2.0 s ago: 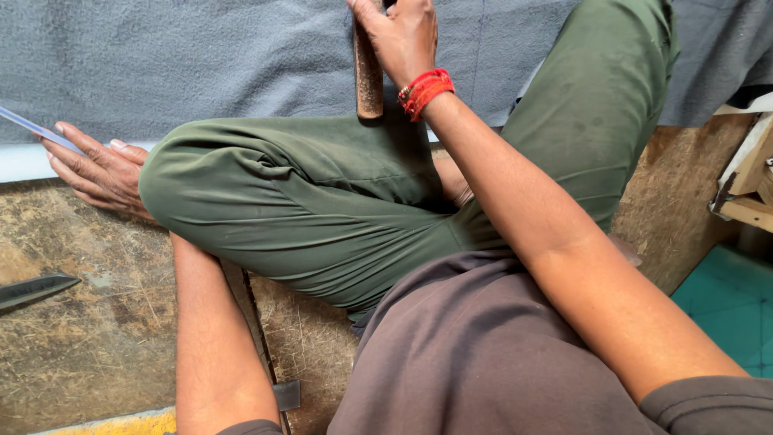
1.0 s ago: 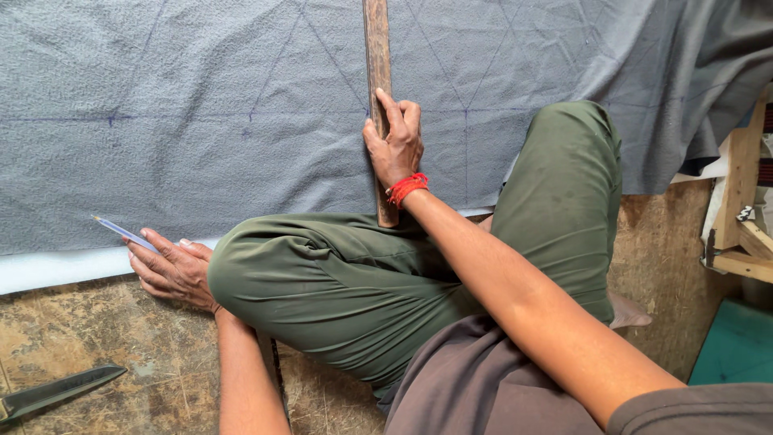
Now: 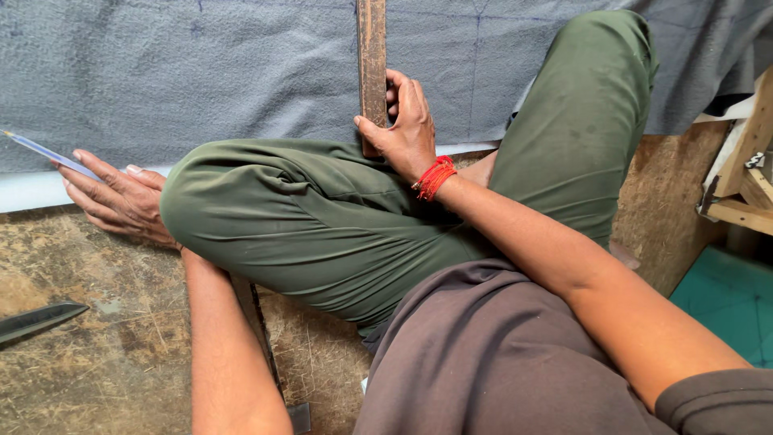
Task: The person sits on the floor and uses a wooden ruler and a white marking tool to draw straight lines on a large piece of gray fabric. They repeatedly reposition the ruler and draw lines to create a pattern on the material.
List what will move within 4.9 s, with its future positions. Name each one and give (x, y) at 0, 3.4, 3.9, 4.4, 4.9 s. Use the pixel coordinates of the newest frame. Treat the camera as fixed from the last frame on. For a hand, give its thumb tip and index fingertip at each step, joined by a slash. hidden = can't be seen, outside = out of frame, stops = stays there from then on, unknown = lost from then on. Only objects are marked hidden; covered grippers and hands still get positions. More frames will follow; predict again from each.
wooden ruler: (372, 66) hidden hidden (357, 74) outside
white marking pen: (54, 157) hidden hidden hidden outside
left hand: (122, 172)/(76, 152) (347, 167)/(346, 170) (330, 56)/(326, 62) (317, 156)/(328, 146) outside

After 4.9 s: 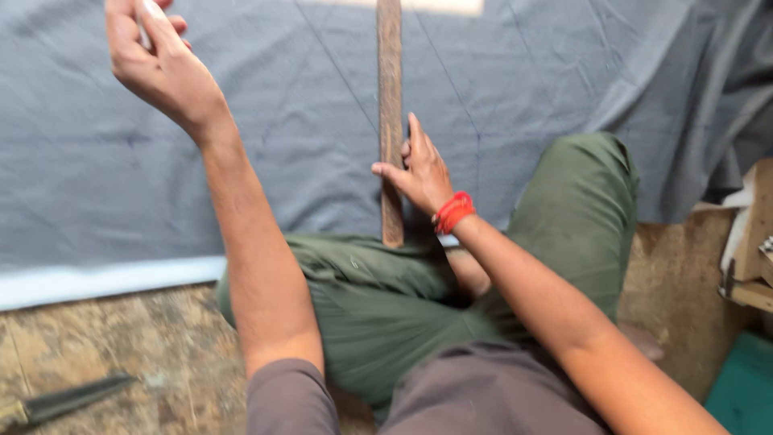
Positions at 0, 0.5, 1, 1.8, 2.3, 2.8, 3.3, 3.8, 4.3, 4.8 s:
wooden ruler: (390, 103) (391, 72) (344, 89) (338, 45) (337, 64) (341, 97) (341, 96) (340, 96) (336, 44) (337, 41)
white marking pen: (145, 18) outside (76, 31) outside (77, 8) (76, 40) (80, 40) (85, 38) outside outside
left hand: outside outside (88, 3)/(98, 1) (103, 7)/outside (91, 7)/outside (93, 9)/(118, 27) (99, 5)/(116, 16) (103, 2)/(119, 12) (104, 3)/outside (114, 7)/outside
right hand: (377, 169)/(412, 114) (379, 150)/(404, 114) (331, 113)/(356, 73) (327, 115)/(351, 74) (325, 108)/(353, 69) (328, 115)/(351, 71) (327, 116)/(352, 70) (327, 116)/(352, 71) (340, 83)/(356, 52) (320, 77)/(355, 25)

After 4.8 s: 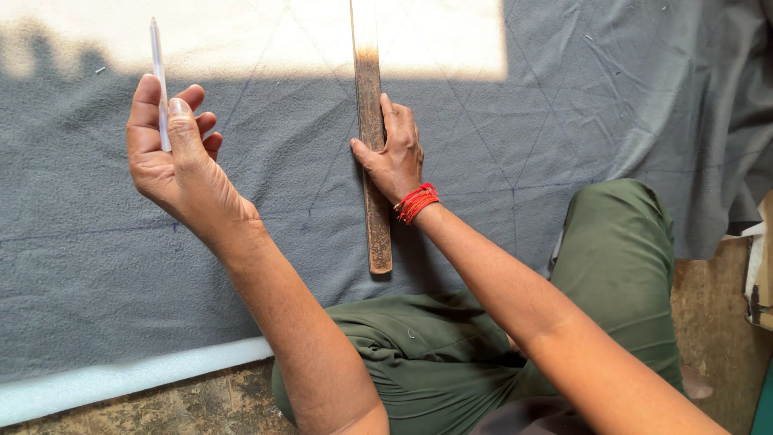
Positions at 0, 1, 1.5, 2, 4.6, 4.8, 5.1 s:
wooden ruler: (370, 109) (370, 109) (368, 116) (366, 122) (353, 70) (351, 74) (349, 85)
white marking pen: (159, 85) (161, 83) (157, 127) (203, 64) hidden outside (119, 209)
left hand: (179, 104)/(159, 81) (178, 103)/(159, 80) (172, 104)/(181, 110) (195, 102)/(196, 71) unknown
right hand: (353, 143)/(386, 94) (370, 99)/(385, 59) unknown

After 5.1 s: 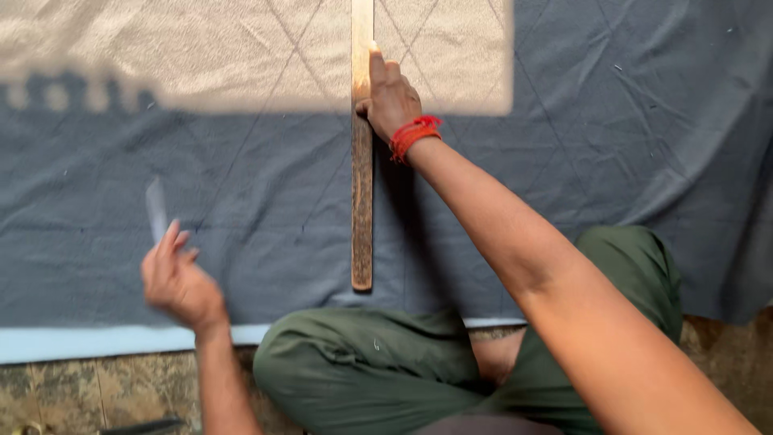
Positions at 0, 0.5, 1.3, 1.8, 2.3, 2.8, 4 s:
wooden ruler: (362, 109) (377, 144) (449, 206) (403, 217) (397, 170) (391, 120) (391, 120)
white marking pen: (157, 215) (132, 359) (127, 356) (132, 353) (128, 354) (128, 356) (454, 244)
left hand: (176, 254)/(175, 226) (173, 360)/(146, 357) (170, 353)/(136, 354) (181, 352)/(145, 354) (186, 351)/(147, 355) (179, 350)/(144, 352) (122, 422)/(83, 429)
right hand: (358, 106)/(378, 50) (370, 188)/(386, 156) (431, 207)/(444, 182) (380, 197)/(394, 183) unknown

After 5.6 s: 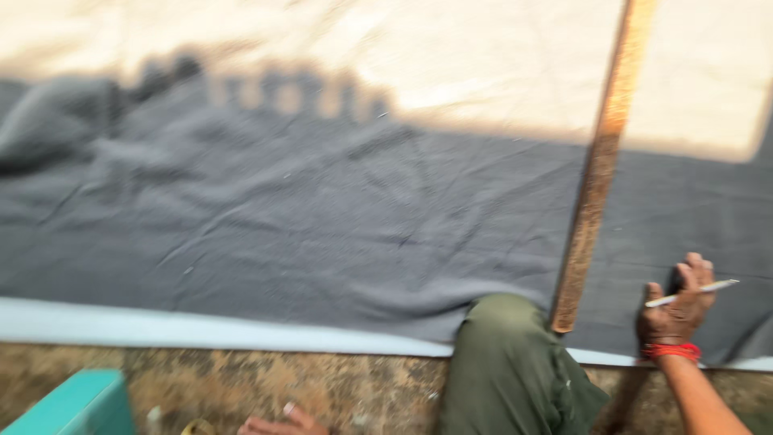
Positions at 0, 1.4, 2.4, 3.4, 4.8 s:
wooden ruler: (608, 139) (608, 139) (548, 115) (319, 206) (729, 210)
white marking pen: (691, 292) hidden (617, 177) (445, 208) (753, 317)
left hand: (287, 393)/(248, 407) (187, 256)/(144, 257) (173, 274)/(137, 271) (153, 273)/(106, 289) unknown
right hand: (649, 278)/(683, 264) (651, 298)/(712, 276) (545, 192)/(561, 167) (437, 242)/(428, 214) (692, 294)/(726, 297)

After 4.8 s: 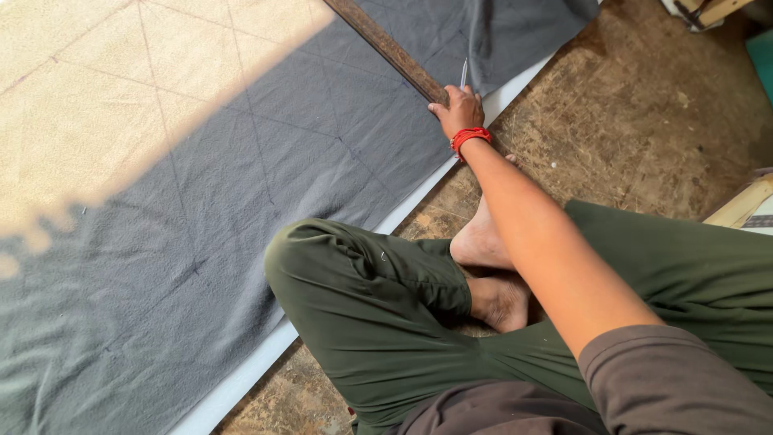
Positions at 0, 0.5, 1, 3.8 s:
wooden ruler: (384, 46) (442, 69) hidden hidden
white marking pen: (464, 77) (478, 63) hidden (427, 131)
right hand: (428, 103)/(445, 85) (438, 78)/(456, 60) (475, 114)/(492, 104) (414, 166)/(407, 149)

